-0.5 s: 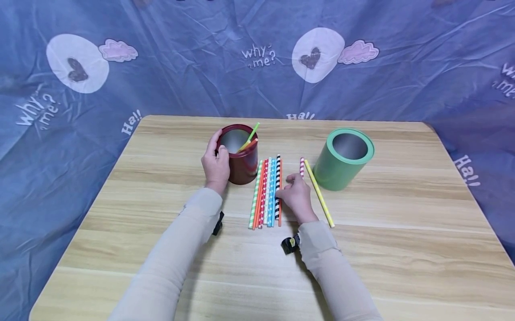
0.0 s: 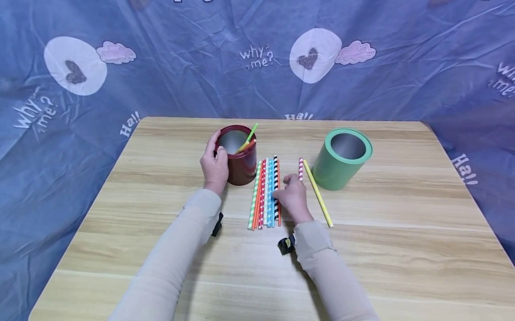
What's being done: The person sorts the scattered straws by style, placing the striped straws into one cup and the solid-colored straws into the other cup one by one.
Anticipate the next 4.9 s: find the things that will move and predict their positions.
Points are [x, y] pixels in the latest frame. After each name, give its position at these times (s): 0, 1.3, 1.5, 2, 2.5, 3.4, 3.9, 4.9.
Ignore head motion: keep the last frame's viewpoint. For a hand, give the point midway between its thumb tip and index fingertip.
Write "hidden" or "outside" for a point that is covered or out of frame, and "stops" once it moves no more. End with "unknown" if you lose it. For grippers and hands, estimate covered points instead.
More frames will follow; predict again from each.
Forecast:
solid orange straw: [279, 193] [281, 190] [282, 189] [282, 189] [283, 189] [283, 178] [282, 168] [288, 144]
right hand: [284, 188] [285, 186] [286, 187] [287, 187] [288, 186] [288, 179] [287, 169] [291, 146]

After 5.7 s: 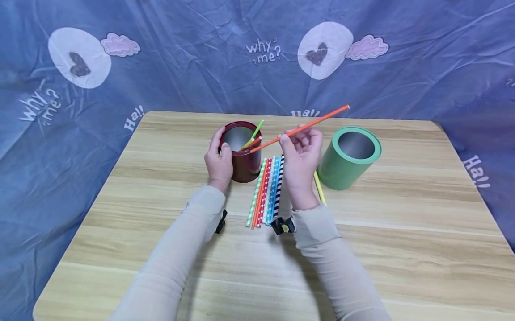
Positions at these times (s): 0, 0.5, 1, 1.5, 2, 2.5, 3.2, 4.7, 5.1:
solid orange straw: [299, 129] [286, 133] [272, 138] [265, 142] [257, 144] [244, 147] stops
right hand: [296, 131] [286, 131] [278, 135] [272, 140] [263, 142] [261, 142] [271, 155] [284, 176] [278, 179]

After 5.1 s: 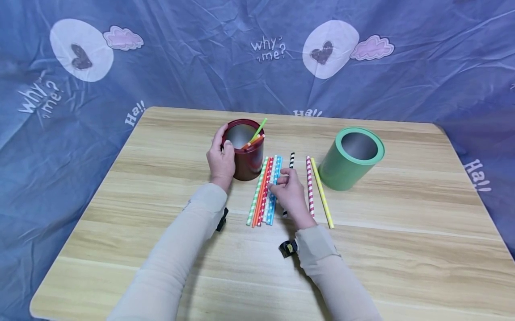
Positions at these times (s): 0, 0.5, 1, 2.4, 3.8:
black and white striped straw: [289, 183] [294, 181] [303, 182] stops

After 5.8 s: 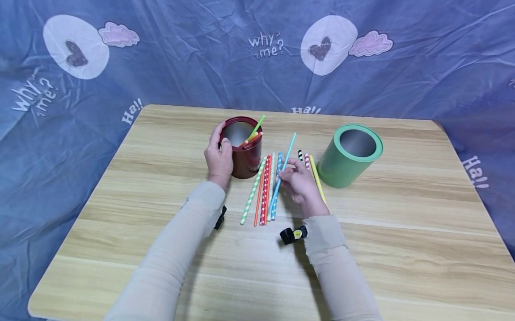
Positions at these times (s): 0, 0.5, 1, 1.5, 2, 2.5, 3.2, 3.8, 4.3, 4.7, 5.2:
solid blue straw: [283, 170] [285, 160] [294, 149] [308, 128] [306, 119] [289, 128] [271, 137] [238, 145] stops
pale white patterned straw: [271, 186] [271, 186] [271, 186] [271, 186] [271, 186] [271, 186] hidden hidden hidden [271, 174] [278, 191]
right hand: [287, 167] [288, 157] [297, 148] [305, 128] [299, 119] [283, 126] [274, 133] [272, 140] [272, 169] [269, 184] [275, 183]

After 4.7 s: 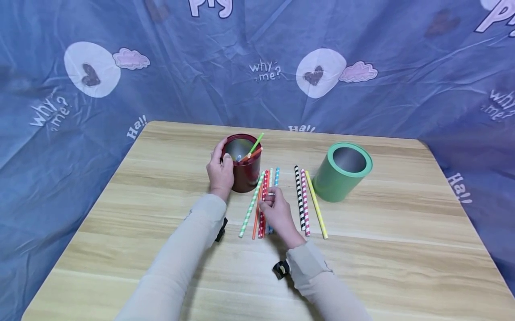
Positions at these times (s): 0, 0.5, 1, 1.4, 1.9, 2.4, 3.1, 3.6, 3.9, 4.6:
solid orange straw: [266, 204] [266, 204] [267, 203] [270, 204] [271, 204] [271, 203] [273, 201] stops
blue and white patterned straw: [274, 200] [283, 198] [288, 195] [298, 195] stops
pale white patterned straw: [271, 183] [279, 198] [284, 190] [291, 187] stops
red straw with white pattern: [263, 204] [263, 204] [264, 204] [267, 204] [268, 203] [268, 203] [271, 202] [274, 198] stops
right hand: [268, 196] [273, 195] [269, 199] [272, 203] [273, 200] [274, 201] [276, 204] [276, 202] [277, 202] [277, 198]

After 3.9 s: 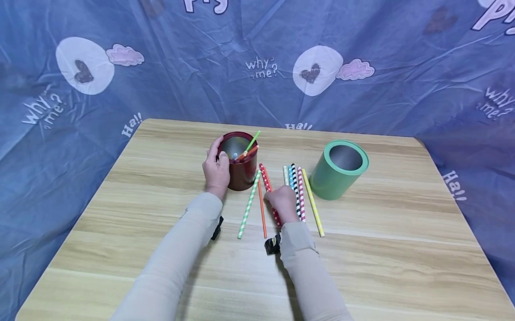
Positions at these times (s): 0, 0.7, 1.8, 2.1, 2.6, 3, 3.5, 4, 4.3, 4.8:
solid orange straw: [272, 198] [273, 201] [275, 189] [278, 182] [284, 178] [289, 172] [291, 168] [303, 149] [309, 142] [294, 139]
right hand: [273, 200] [274, 196] [278, 183] [283, 179] [289, 175] [294, 169] [298, 162] [309, 144] [311, 137] [296, 133]

